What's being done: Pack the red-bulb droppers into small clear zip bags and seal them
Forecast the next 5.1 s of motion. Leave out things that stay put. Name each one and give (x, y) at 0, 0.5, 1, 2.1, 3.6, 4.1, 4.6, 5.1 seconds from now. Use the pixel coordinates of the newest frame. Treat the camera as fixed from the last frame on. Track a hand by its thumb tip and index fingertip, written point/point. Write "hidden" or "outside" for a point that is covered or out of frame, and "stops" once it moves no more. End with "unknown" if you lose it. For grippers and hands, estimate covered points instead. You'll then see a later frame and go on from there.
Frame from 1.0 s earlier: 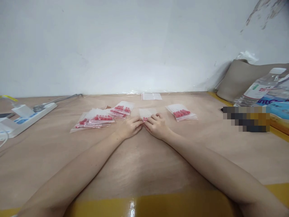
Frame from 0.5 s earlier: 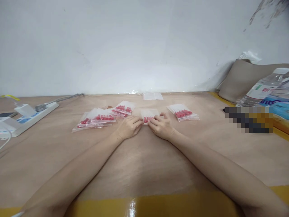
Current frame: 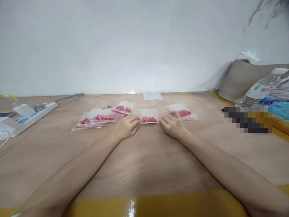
clear zip bag of red-bulb droppers: (149, 117) (148, 117) (181, 97) (179, 111) (179, 111) (179, 111) (179, 111) hidden
clear zip bag of red-bulb droppers: (124, 108) (124, 108) (125, 108) (146, 115) (148, 115) (149, 116) (150, 117) (177, 110)
left hand: (140, 123)/(141, 125) (143, 124)/(144, 122) (121, 113)/(126, 109) (140, 123)/(141, 122) (143, 122)/(141, 124) (141, 122)/(139, 124) (141, 121)/(144, 117) (117, 116)/(124, 110)
right hand: (162, 119)/(164, 124) (153, 123)/(148, 121) (182, 99)/(178, 98) (153, 122)/(153, 123) (150, 120)/(153, 122) (158, 120)/(162, 121) (154, 122)/(147, 117) (185, 111)/(179, 104)

